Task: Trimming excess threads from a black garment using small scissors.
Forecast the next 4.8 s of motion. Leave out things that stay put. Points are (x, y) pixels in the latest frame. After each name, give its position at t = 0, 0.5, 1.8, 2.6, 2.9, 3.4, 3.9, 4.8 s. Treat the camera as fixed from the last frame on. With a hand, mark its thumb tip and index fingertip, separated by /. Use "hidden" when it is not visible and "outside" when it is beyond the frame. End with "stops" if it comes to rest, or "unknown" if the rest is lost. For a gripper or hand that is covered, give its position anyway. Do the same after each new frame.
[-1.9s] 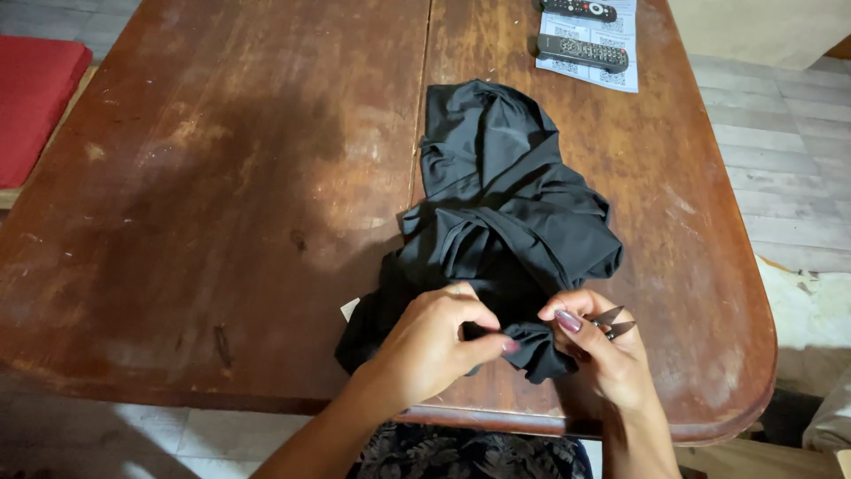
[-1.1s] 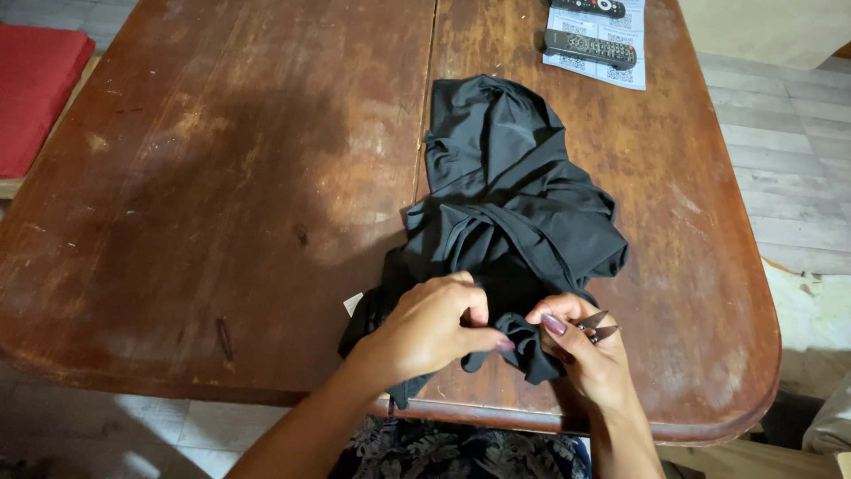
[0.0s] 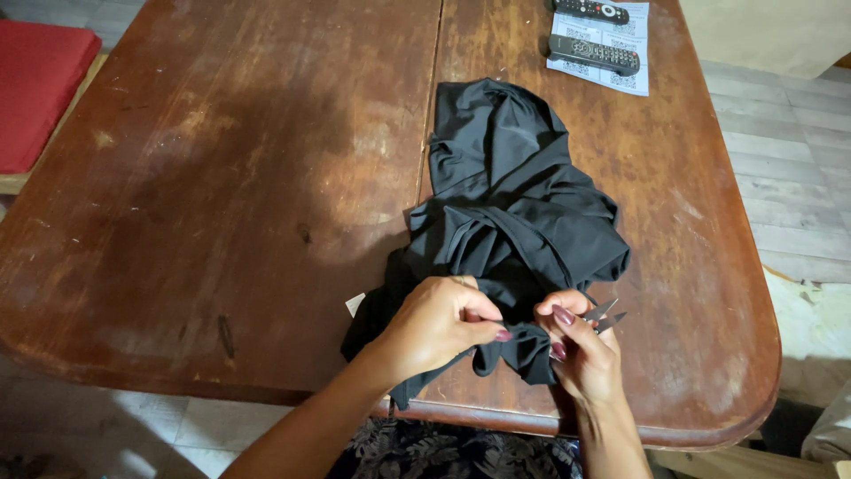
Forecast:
small thread scissors: (597, 318) (607, 307) (622, 310) (583, 332) (602, 328) (595, 329) (583, 328) (604, 318)
left hand: (507, 332)/(504, 330) (491, 320)/(485, 319) (514, 327)/(504, 333) (531, 341)/(510, 330) (501, 319)/(483, 333) (524, 323)/(493, 339) (546, 345)/(522, 338) (530, 331)/(503, 324)
right hand: (562, 312)/(544, 311) (578, 296)/(567, 295) (580, 302)/(566, 301) (543, 317)/(573, 345) (557, 317)/(589, 343) (552, 315)/(585, 343) (545, 315)/(569, 346) (547, 297)/(588, 327)

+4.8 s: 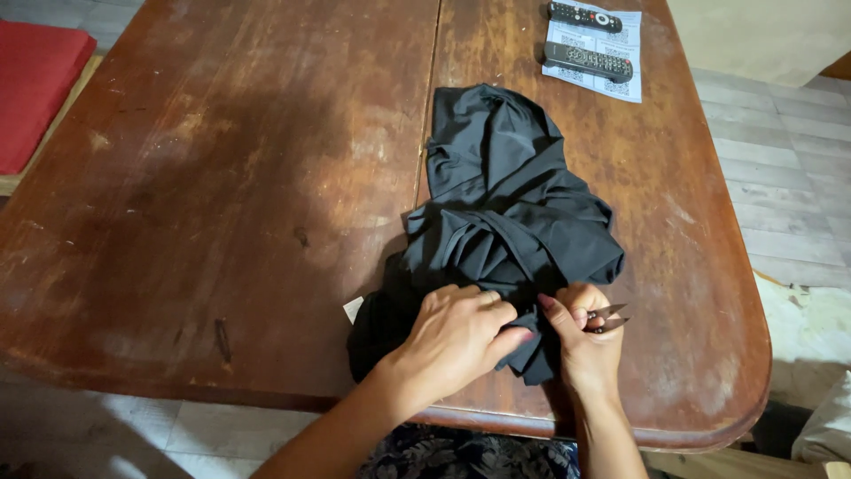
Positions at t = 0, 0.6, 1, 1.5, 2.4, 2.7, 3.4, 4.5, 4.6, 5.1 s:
small thread scissors: (600, 319) (611, 310) (622, 312) (619, 319) (600, 313) (604, 309) (609, 315) (594, 309) (590, 310) (584, 312)
left hand: (528, 333)/(501, 326) (506, 354)/(489, 329) (535, 335)/(500, 340) (554, 350)/(513, 322) (535, 336)/(504, 320) (523, 335)/(489, 334) (527, 326)/(501, 330) (504, 343)/(483, 330) (527, 366)/(500, 319) (537, 351)/(521, 319)
right hand: (544, 299)/(585, 329) (546, 298)/(591, 323) (557, 296)/(597, 321) (557, 297)/(596, 324) (537, 303)/(580, 325) (539, 298)/(584, 321) (577, 292)/(550, 296) (551, 296)/(584, 324) (548, 297)/(582, 325) (549, 292)/(563, 327)

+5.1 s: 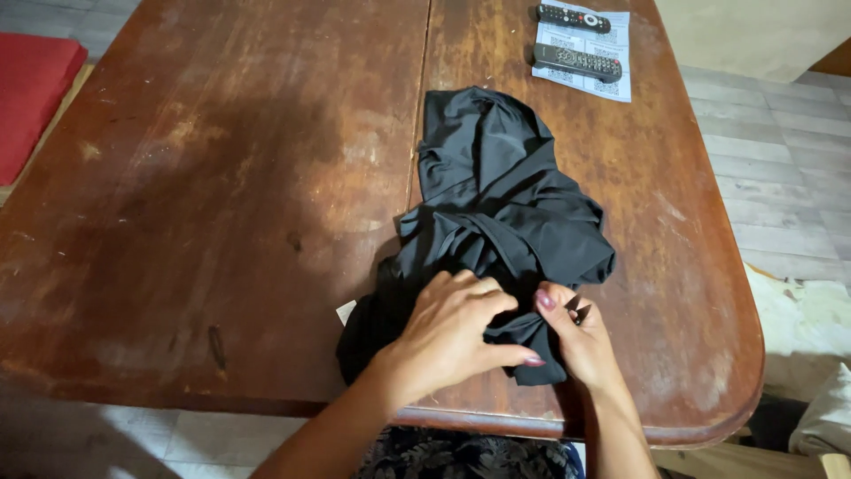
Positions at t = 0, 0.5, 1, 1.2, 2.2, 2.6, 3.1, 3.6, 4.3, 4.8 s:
small thread scissors: (576, 311) (577, 303) (550, 331) (549, 332) (555, 328) (553, 324) (557, 321) (570, 311) (590, 304) (574, 319)
left hand: (529, 351)/(513, 319) (515, 332)/(492, 334) (491, 349)/(483, 337) (508, 355)/(484, 343) (498, 330)/(465, 341) (499, 329)/(475, 334) (497, 357)/(479, 326) (467, 333)/(445, 343) (461, 344)/(440, 347) (531, 329)/(511, 316)
right hand: (541, 293)/(555, 327) (555, 287)/(543, 321) (514, 323)/(527, 340) (514, 323)/(526, 341) (525, 307)/(546, 331) (526, 307)/(544, 329) (523, 308)/(549, 329) (535, 296)/(558, 323) (552, 292)/(572, 321) (538, 305)/(554, 331)

